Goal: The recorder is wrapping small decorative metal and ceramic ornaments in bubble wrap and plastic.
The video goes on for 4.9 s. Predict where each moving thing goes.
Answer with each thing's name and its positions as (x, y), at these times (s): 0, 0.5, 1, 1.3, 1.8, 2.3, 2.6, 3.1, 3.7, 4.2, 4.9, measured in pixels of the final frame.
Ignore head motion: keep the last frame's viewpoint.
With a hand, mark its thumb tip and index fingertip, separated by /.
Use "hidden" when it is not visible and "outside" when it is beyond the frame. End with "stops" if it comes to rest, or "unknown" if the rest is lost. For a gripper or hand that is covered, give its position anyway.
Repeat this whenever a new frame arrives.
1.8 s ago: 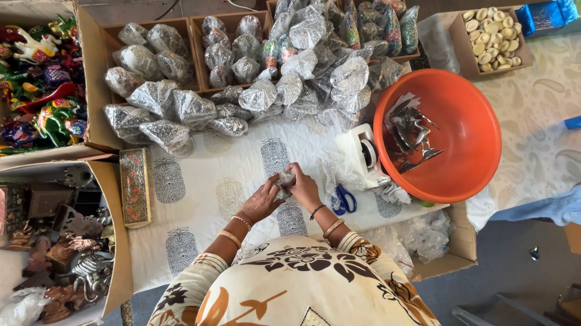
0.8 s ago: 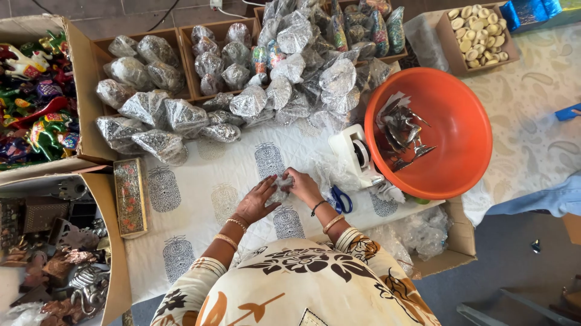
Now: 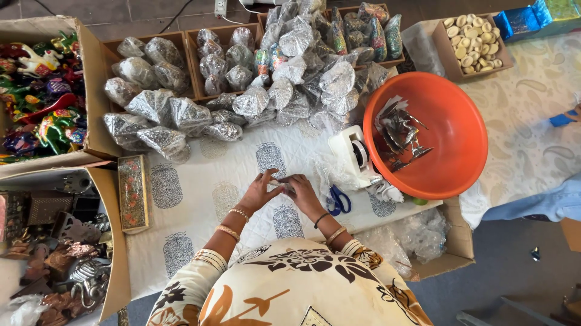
bubble-wrapped metal ornament: (281, 184) (276, 177) (273, 186) (276, 173) (263, 114) (283, 104) (288, 125) (296, 90) (251, 75) (236, 89) (235, 98)
left hand: (283, 190)/(277, 170) (280, 182)/(267, 164) (279, 199)/(269, 170) (236, 186)/(220, 169) (224, 191)/(219, 178) stops
right hand: (282, 194)/(281, 179) (285, 184)/(281, 179) (279, 188)/(277, 186) (287, 171)/(284, 166) (277, 117)/(275, 111) (297, 112)/(297, 107) (302, 130)/(300, 126) (311, 97)/(310, 96) (261, 77)/(267, 66) (247, 89)/(253, 78) (249, 102)/(254, 84)

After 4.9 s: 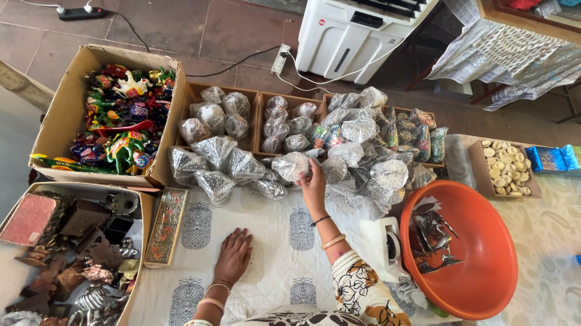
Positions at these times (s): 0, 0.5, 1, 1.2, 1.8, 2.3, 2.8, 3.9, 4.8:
bubble-wrapped metal ornament: (291, 167) (282, 159) (281, 167) stops
left hand: (250, 248)/(250, 235) (250, 248)/(250, 235) (250, 249)/(250, 235) (250, 248)/(250, 235) (252, 246)/(251, 233) (260, 246)/(260, 232) (247, 271)/(245, 254) (228, 279)/(224, 265) (265, 296)/(276, 283)
right hand: (302, 172)/(310, 158) (291, 164)/(296, 149) (290, 175)/(299, 158) (298, 183)/(305, 170) (326, 302)/(325, 287) outside/(345, 309) outside outside outside

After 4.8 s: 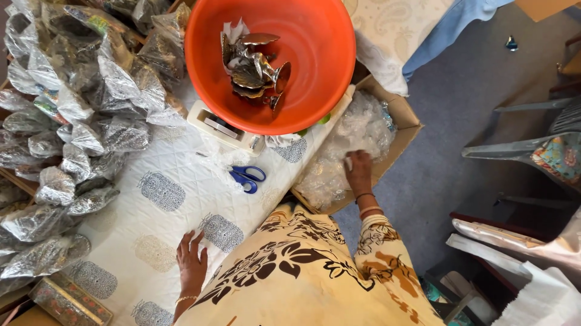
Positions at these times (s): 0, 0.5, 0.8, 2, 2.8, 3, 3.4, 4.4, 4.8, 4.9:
small clear plastic wrap piece: hidden (343, 169) (350, 165) (246, 197) (196, 198) (201, 213) (225, 230) (233, 220) (339, 162) (353, 159)
blue-handled scissors: (243, 177) (243, 177) (243, 177) (243, 177) (243, 177) (243, 177) (237, 188) (258, 178) stops
left hand: (205, 248)/(203, 233) (207, 249)/(203, 234) (222, 228)/(224, 222) (223, 194)/(232, 180) (165, 214)/(178, 186) (185, 227)/(186, 209) (209, 225)/(216, 222) (227, 207)/(227, 205) (238, 205)/(237, 188) (237, 212)/(235, 197)
right hand: (342, 163)/(345, 156) (361, 156)/(361, 161) (380, 154)/(375, 150) (281, 196)/(282, 181) (299, 189)/(296, 177) (286, 170)/(287, 169) (232, 180)/(221, 164) (230, 220)/(221, 188) (346, 171)/(340, 158) (362, 169)/(364, 153)

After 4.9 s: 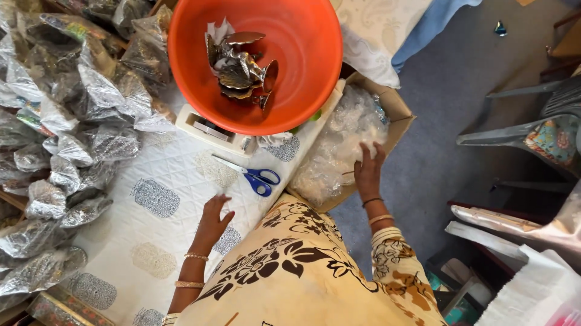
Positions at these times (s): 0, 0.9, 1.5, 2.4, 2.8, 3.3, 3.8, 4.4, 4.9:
large clear bubble wrap sheet: hidden hidden hidden hidden hidden hidden hidden (312, 191) (285, 195)
left hand: (234, 213)/(231, 198) (231, 218)/(231, 209) (233, 215)/(233, 206) (230, 224)/(230, 212) (231, 221)/(232, 211) (256, 212)/(257, 207) (314, 210)/(319, 198) (287, 194)/(289, 184) (259, 192)/(257, 177)
right hand: (357, 161)/(358, 145) (335, 165)/(337, 160) (350, 150)/(351, 147) (287, 163)/(287, 153) (332, 173)/(333, 165) (334, 168)/(338, 161) (325, 173)/(326, 167) (331, 186)/(336, 172) (302, 186)/(303, 173)

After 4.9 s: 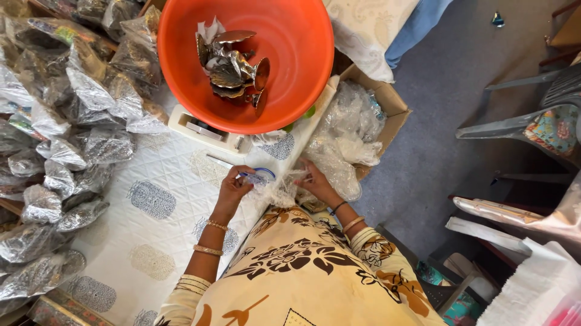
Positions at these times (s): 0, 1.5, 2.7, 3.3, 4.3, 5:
large clear bubble wrap sheet: (280, 188) hidden (296, 189) (300, 190) (308, 180) (321, 170)
left hand: (253, 186)/(250, 171) (256, 219)/(258, 210) (281, 203)/(279, 187) (269, 231)/(273, 219) (311, 217)/(314, 201) (306, 181)/(306, 164)
right hand: (296, 178)/(297, 166) (295, 194)/(290, 185) (317, 180)/(319, 168) (322, 160)/(326, 152) (314, 150)/(321, 135) (311, 193)/(314, 176)

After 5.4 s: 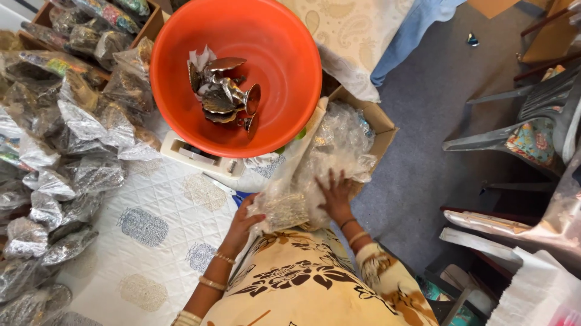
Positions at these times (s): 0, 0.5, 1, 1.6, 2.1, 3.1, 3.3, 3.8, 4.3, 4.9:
large clear bubble wrap sheet: (283, 201) (253, 223) (230, 223) (216, 246) (209, 247) (196, 230) (198, 233) (202, 217) (183, 229) (176, 243)
left hand: (267, 217)/(262, 194) (232, 251)/(229, 226) (207, 252)/(215, 221) (179, 275)/(172, 240) (185, 272)/(168, 257) (186, 264)/(181, 251) (185, 271)/(180, 260) (204, 249)/(178, 232) (212, 253)/(187, 236) (163, 274)/(139, 269)
right hand: (316, 207)/(312, 176) (331, 182)/(323, 166) (334, 174)/(329, 149) (227, 223)/(227, 220) (217, 212)/(215, 199) (212, 208)/(201, 194) (216, 202)/(211, 198) (209, 178)/(214, 178) (203, 220)/(188, 220) (188, 201)/(177, 181)

